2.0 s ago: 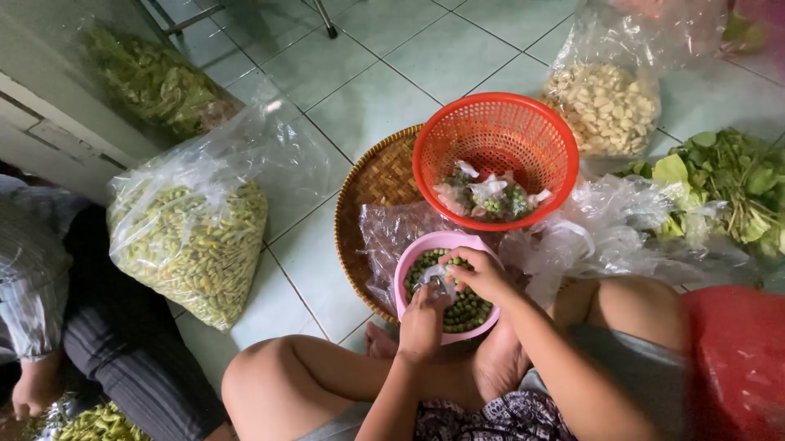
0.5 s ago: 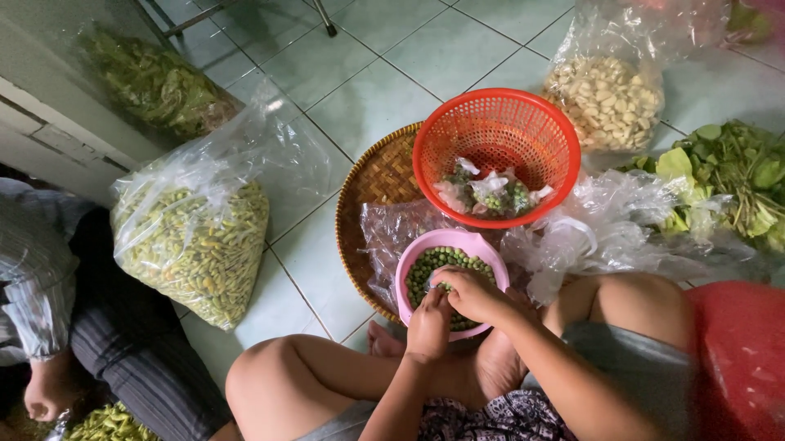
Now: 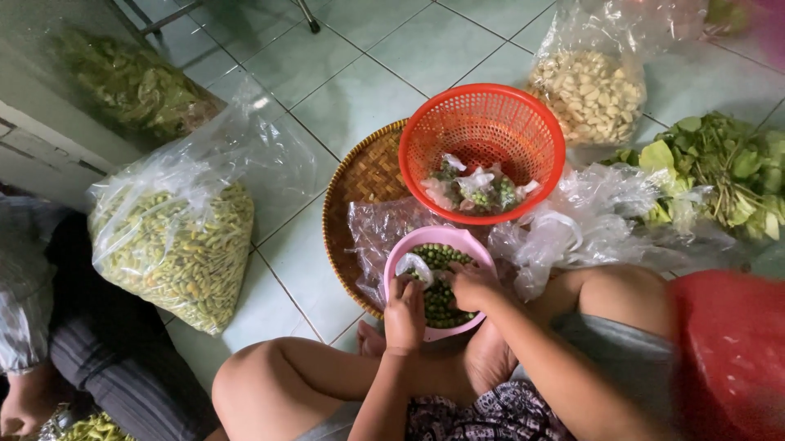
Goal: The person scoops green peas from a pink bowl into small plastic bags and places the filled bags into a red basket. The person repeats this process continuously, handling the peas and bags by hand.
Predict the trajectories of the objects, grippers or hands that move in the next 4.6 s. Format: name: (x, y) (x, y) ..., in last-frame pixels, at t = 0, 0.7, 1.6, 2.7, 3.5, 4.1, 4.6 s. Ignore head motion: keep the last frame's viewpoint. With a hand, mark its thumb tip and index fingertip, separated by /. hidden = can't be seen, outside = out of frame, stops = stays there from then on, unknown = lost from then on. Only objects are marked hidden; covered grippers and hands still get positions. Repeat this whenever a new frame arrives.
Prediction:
small clear plastic bag of peas: (415, 269) (424, 277) (411, 271) (420, 289) (467, 301) (462, 308) (426, 307)
left hand: (419, 287)/(420, 287) (435, 301)/(438, 299) (413, 284)/(415, 283) (445, 303)/(408, 265) (449, 333)/(460, 314) (459, 332)/(466, 353) (424, 311)/(441, 333)
right hand: (446, 306)/(446, 278) (438, 277)/(431, 267) (456, 308)/(457, 293) (418, 304)/(418, 296) (466, 248)/(463, 242) (510, 212)/(506, 222) (477, 278)/(438, 254)

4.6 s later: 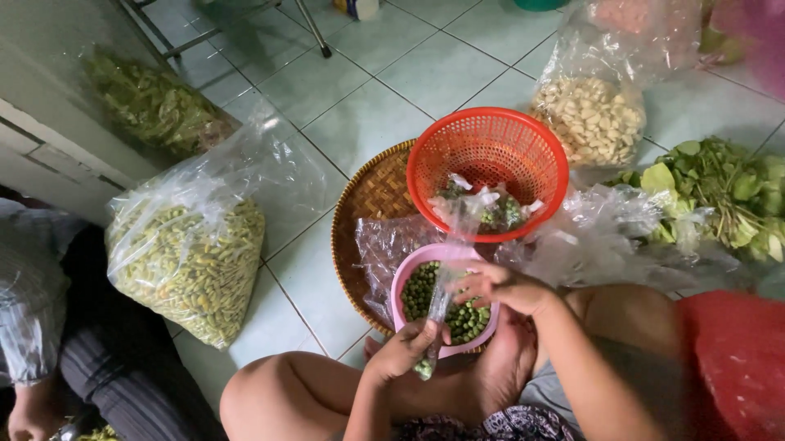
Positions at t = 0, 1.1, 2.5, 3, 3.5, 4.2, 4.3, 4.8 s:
small clear plastic bag of peas: (435, 318) (436, 294) (435, 303) (429, 307) (429, 293) (426, 302) (425, 302) (440, 299)
left hand: (434, 321)/(450, 344) (423, 299)/(438, 304) (433, 314)/(432, 319) (435, 306)/(436, 300) (412, 305)/(414, 296) (419, 306)/(425, 304) (419, 304)/(423, 305) (419, 299)/(421, 303)
right hand: (487, 289)/(447, 266) (433, 325)/(445, 330) (439, 291)/(444, 288) (433, 303)/(430, 294) (434, 301)/(429, 281) (436, 295)/(420, 292) (435, 297)/(419, 294) (437, 304)/(457, 312)

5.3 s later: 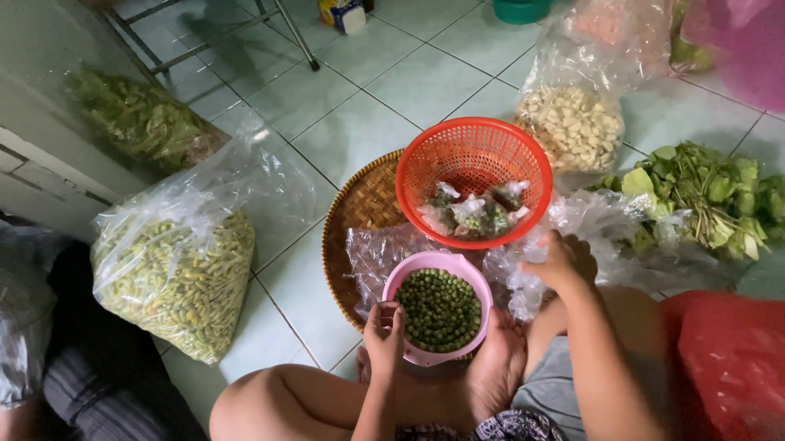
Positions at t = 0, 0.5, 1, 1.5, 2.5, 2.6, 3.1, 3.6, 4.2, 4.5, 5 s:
small clear plastic bag: hidden hidden (445, 312) (416, 309) (393, 312) (391, 311) (391, 311) (391, 299) (415, 322) (396, 300) (397, 304)
left hand: (398, 309)/(399, 308) (404, 312)/(406, 308) (476, 326)/(478, 318) (402, 310)/(407, 332) (378, 310)/(374, 305) (366, 311)/(368, 315) (350, 307)/(363, 324) (312, 313)/(317, 311) (402, 312)/(407, 323) (400, 313)/(392, 318) (387, 307)/(391, 314)
right hand: (518, 265)/(541, 250) (640, 207)/(640, 206) (479, 285)/(472, 291) (603, 233)/(617, 207) (411, 320)/(412, 321) (414, 318)/(420, 318) (421, 316)/(418, 316) (453, 288)/(454, 289) (421, 319)/(436, 316) (417, 307)/(428, 301) (419, 310)/(425, 311)

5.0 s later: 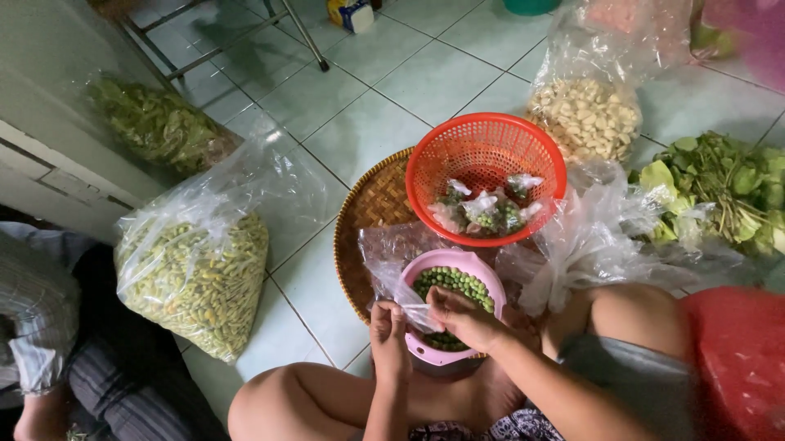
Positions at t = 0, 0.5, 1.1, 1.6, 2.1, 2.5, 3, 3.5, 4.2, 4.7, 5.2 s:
small clear plastic bag: (407, 304) (404, 300) (406, 294) (408, 300) (410, 304) (423, 303) (435, 306) (416, 290) (421, 293) (444, 309) (444, 310)
left hand: (397, 307)/(401, 314) (408, 314)/(408, 312) (417, 320)/(407, 319) (410, 315)/(410, 314) (396, 318)/(396, 311) (432, 322)/(433, 326) (431, 333)/(446, 314) (411, 324)/(421, 305) (424, 318)/(423, 307) (455, 325)/(456, 322) (452, 325)/(456, 319)
right hand: (430, 310)/(435, 310) (420, 326)/(420, 307) (440, 310)/(438, 302) (430, 309)/(433, 304) (424, 327)/(420, 307) (436, 311)/(436, 305) (448, 310)/(437, 301) (440, 310)/(450, 280) (441, 279)/(441, 280) (458, 259)/(459, 278) (452, 269)/(446, 298)

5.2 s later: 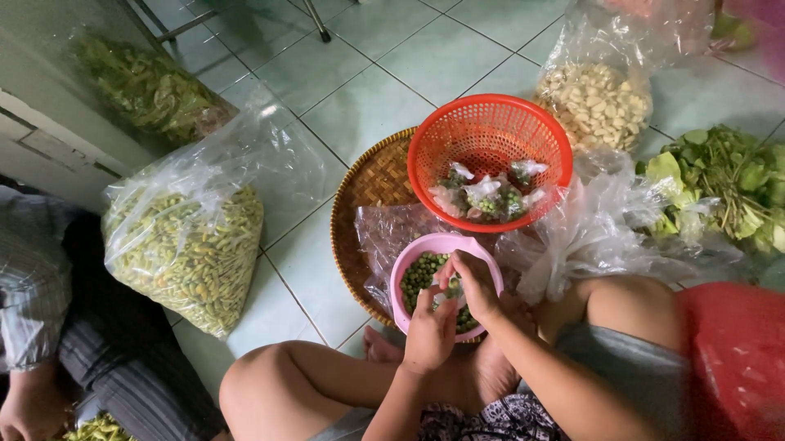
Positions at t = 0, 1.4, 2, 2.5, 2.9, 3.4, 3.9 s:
small clear plastic bag: (444, 294) (432, 283) (427, 282) (399, 272) (428, 280) stops
left hand: (452, 309)/(456, 303) (439, 304)/(437, 299) (431, 298)/(430, 301) (402, 289)/(401, 286) (427, 299)/(430, 298) (435, 301)/(437, 296) (429, 298)/(431, 293)
right hand: (456, 253)/(447, 282) (447, 273)/(443, 265) (442, 282)/(430, 289) (457, 313)/(445, 300) (455, 297)/(451, 286) (437, 288)/(424, 284) (454, 287)/(424, 280)

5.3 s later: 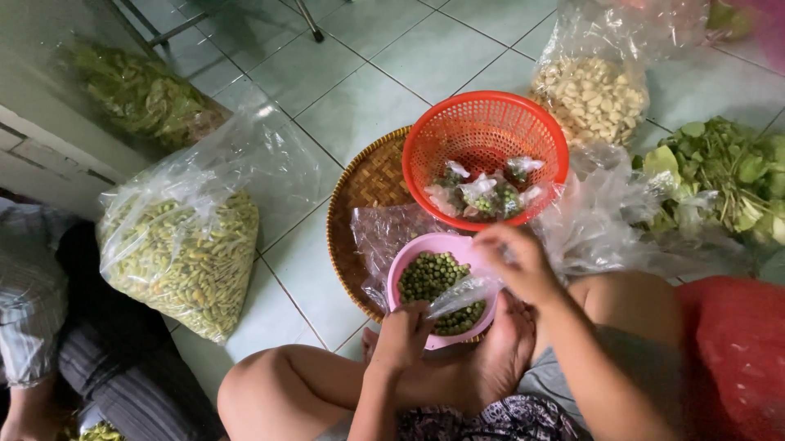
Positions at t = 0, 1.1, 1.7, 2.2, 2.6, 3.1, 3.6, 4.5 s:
small clear plastic bag: (451, 300) (467, 297) (454, 293) (437, 287) (412, 305) (418, 289) (435, 293) (423, 296)
left hand: (430, 322)/(417, 326) (457, 338)/(450, 340) (434, 325)/(416, 329) (419, 297)/(413, 291) (405, 304)/(407, 301) (411, 312)/(412, 300) (420, 315)/(427, 298) (417, 307)/(419, 295)
right hand: (478, 250)/(473, 246) (514, 231)/(512, 220) (517, 239)/(524, 215) (434, 293)/(450, 300) (438, 326)/(452, 334) (425, 298)/(431, 304) (429, 290)/(430, 286) (425, 296)/(426, 294)

